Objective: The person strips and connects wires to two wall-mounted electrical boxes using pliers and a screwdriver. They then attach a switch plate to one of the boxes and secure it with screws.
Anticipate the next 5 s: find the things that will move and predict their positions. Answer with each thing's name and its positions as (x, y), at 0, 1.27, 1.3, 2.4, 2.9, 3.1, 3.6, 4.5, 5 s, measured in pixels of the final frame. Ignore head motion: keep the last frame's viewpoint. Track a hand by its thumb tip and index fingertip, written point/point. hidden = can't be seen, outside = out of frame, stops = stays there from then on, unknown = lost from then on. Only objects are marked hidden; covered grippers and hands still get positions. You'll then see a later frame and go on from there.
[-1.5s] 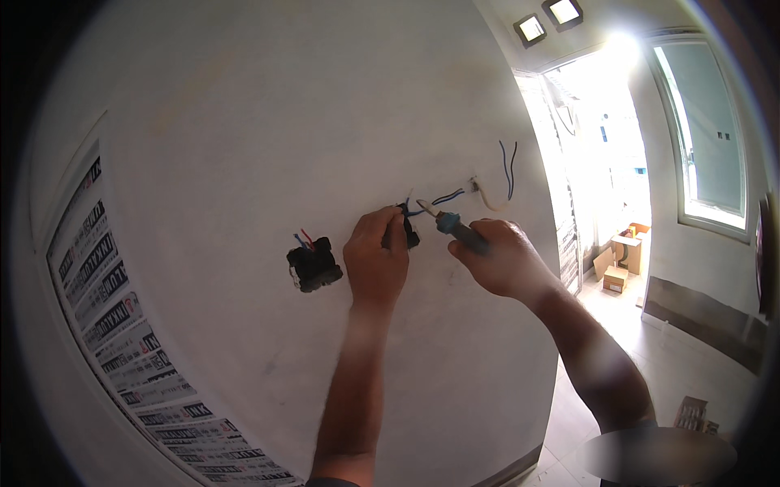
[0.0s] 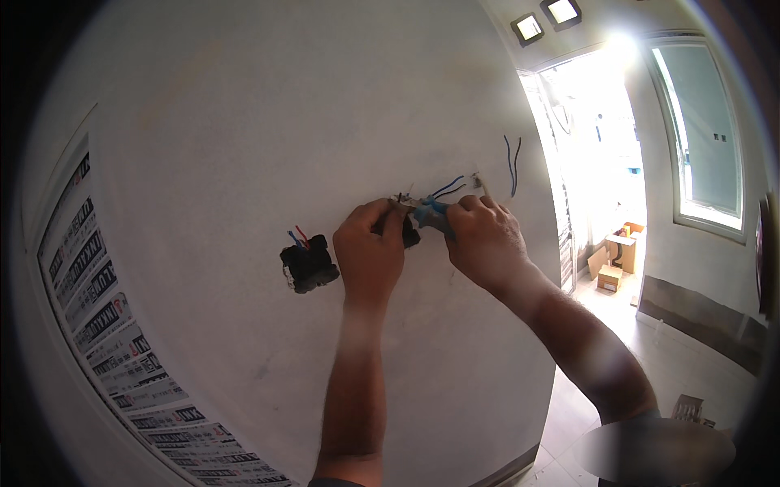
blue-handled cutting pliers: (430, 215) (430, 220) (433, 220) (449, 204) (498, 199) (486, 230) (478, 247) (427, 215) (428, 212)
left hand: (397, 210)/(395, 208) (404, 213)/(397, 212) (407, 215)/(400, 213) (435, 211)/(401, 215) (382, 230)/(380, 219) (382, 198)/(380, 204) (408, 216)/(388, 206) (395, 210)/(398, 207) (396, 205)/(397, 203)
right hand: (455, 227)/(456, 224) (451, 237)/(462, 238) (451, 236)/(463, 237) (451, 212)/(466, 221) (489, 222)/(508, 246) (484, 249)/(503, 271) (474, 264)/(500, 284) (449, 228)/(453, 224) (443, 226)/(457, 228)

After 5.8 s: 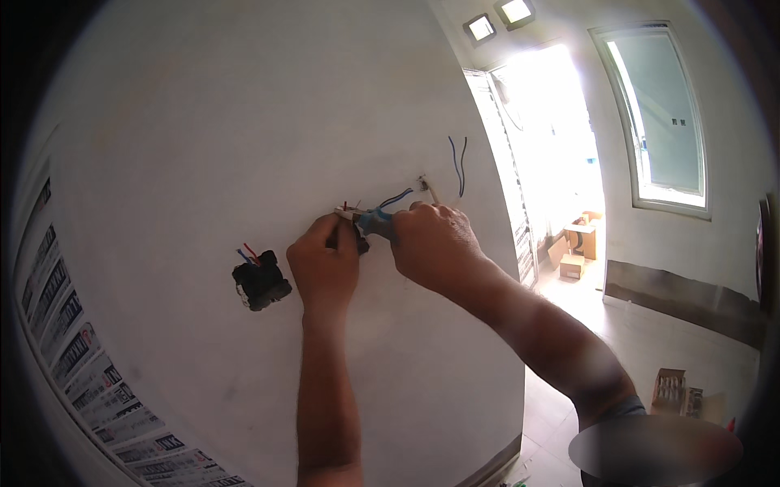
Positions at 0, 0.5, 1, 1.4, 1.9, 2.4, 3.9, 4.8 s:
blue-handled cutting pliers: (374, 223) (372, 219) (368, 219) (377, 215) (379, 216) (456, 182) (566, 398) hidden
left hand: (347, 217)/(351, 220) (343, 218)/(345, 214) (342, 220)/(343, 217) (362, 230)/(349, 220) (376, 224)/(346, 229) (350, 234)/(336, 216) (332, 210)/(328, 217) (403, 421)/(400, 422)
right hand: (408, 239)/(410, 241) (404, 233)/(408, 234) (398, 232)/(406, 236) (387, 228)/(408, 232) (398, 228)/(411, 230) (449, 200)/(472, 224) (561, 405)/(560, 413) (565, 439)/(572, 448)

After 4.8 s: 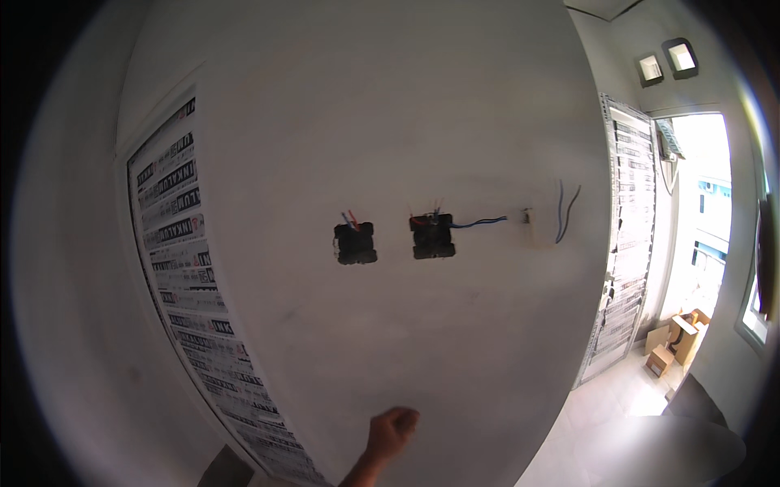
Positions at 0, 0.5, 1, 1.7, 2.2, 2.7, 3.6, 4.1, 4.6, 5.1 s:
blue-handled cutting pliers: hidden hidden hidden outside (489, 414) (426, 260) (409, 237) (409, 237) (408, 231) (405, 239)
short blue wire: (345, 218) (344, 219) (349, 242) hidden hidden hidden hidden hidden hidden hidden
left hand: (415, 411)/(413, 412) (348, 226)/(342, 220) (356, 246)/(350, 244) (369, 229)/(363, 221) (377, 224)/(376, 218) (375, 227)/(375, 220) stops
right hand: outside outside outside outside (475, 421)/(478, 429) (426, 283)/(444, 290) (420, 258)/(430, 251) (420, 261)/(430, 258) (426, 248)/(429, 245) (427, 266)/(431, 264)

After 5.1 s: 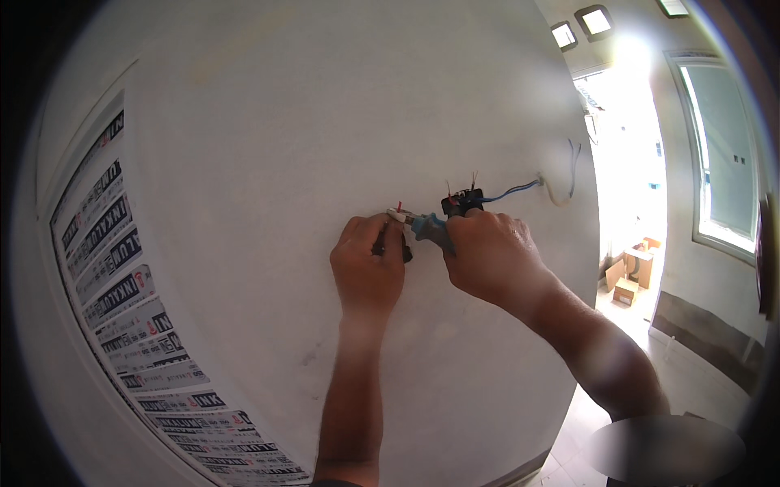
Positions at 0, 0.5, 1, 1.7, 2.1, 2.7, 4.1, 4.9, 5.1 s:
blue-handled cutting pliers: (430, 228) (428, 221) (440, 224) (436, 222) (441, 224) (436, 232) (438, 223) (511, 243) (511, 272)
short red wire: (400, 208) (395, 207) (414, 209) (409, 205) (408, 214) (409, 213) (410, 206) (407, 232) (409, 236)
left hand: (395, 224)/(394, 219) (391, 222)/(392, 218) (430, 239)/(405, 228) (436, 238)/(395, 230) (424, 236)/(400, 231) (398, 228)/(399, 227) (436, 237)/(394, 228) (387, 237)/(386, 232) (369, 203)/(365, 212)
right hand: (466, 250)/(466, 248) (456, 230)/(457, 227) (462, 240)/(478, 244) (460, 241)/(469, 243) (462, 245)/(468, 246) (472, 248)/(471, 251) (457, 239)/(468, 243) (505, 260)/(531, 281) (504, 291)/(528, 306)

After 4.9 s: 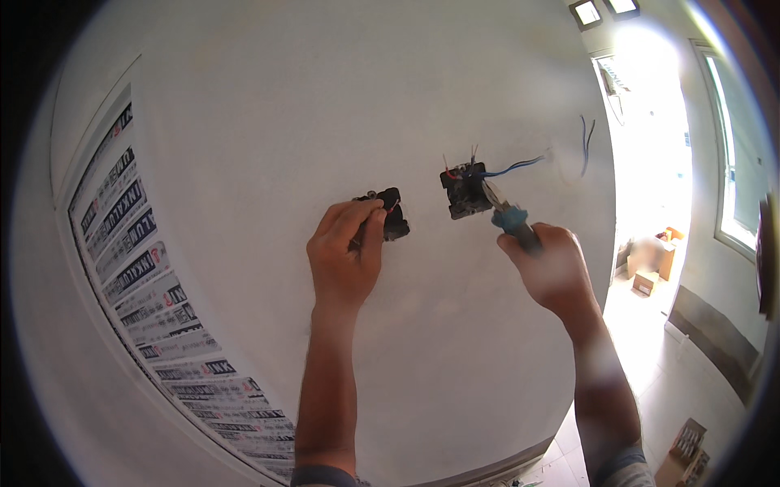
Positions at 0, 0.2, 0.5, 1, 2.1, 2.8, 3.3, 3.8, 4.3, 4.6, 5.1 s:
blue-handled cutting pliers: (512, 220) (513, 251) (516, 269) (520, 266) (508, 266) (449, 199) (432, 199) (427, 196) (427, 194) (426, 199) (422, 191)
short black wire: hidden hidden (367, 185) (374, 184) (371, 201) (384, 188) (392, 187) (389, 184) (383, 184) (389, 184) (382, 178)
left hand: (381, 211)/(381, 206) (365, 177)/(362, 186) (373, 190)/(360, 204) (381, 211)/(362, 199) (393, 243)/(385, 251) (391, 195)/(397, 194) (390, 200)/(400, 201) (391, 196)/(392, 195) (386, 197)/(395, 195) (388, 198)/(394, 198) (399, 202)/(396, 193)
right hand: (505, 237)/(532, 261) (504, 270)/(529, 287) (510, 286)/(536, 304) (512, 287)/(530, 304) (500, 286)/(515, 304) (463, 223)/(479, 220) (458, 212)/(461, 204) (456, 208)/(461, 208) (458, 202)/(460, 198) (462, 211)/(465, 210) (452, 206)/(459, 203)

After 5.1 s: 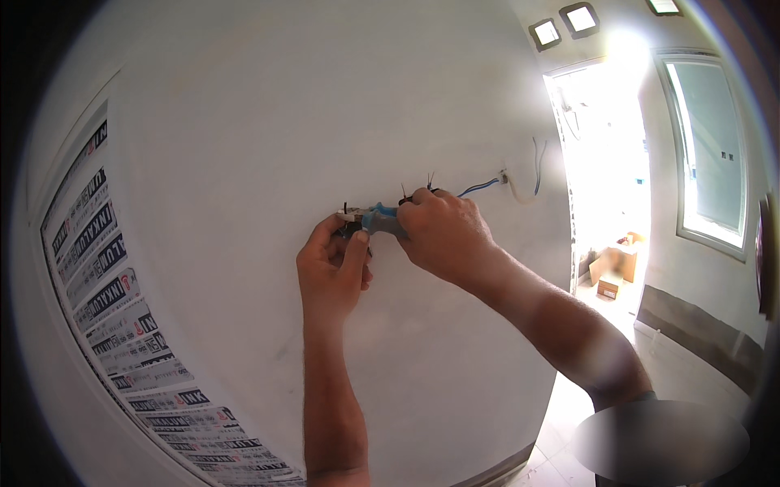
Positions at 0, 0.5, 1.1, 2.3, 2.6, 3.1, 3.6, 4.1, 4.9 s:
blue-handled cutting pliers: (383, 219) (387, 216) (391, 212) (471, 229) (483, 256) (439, 238) (390, 218) stops
short blue wire: hidden hidden hidden hidden (319, 215) (333, 215) (339, 211) stops
left hand: (362, 230)/(358, 222) (370, 226)/(351, 228) (387, 228)/(352, 232) (327, 211)/(327, 218) (331, 213)/(315, 223) (339, 230)/(338, 225) (344, 220)/(350, 219) stops
right hand: (411, 232)/(418, 228) (400, 231)/(426, 233) (403, 229)/(427, 225) (468, 251)/(501, 271) (478, 276)/(509, 290) (441, 260)/(472, 272) (414, 228)/(418, 225) (415, 222)/(419, 222) (417, 223)/(421, 223)

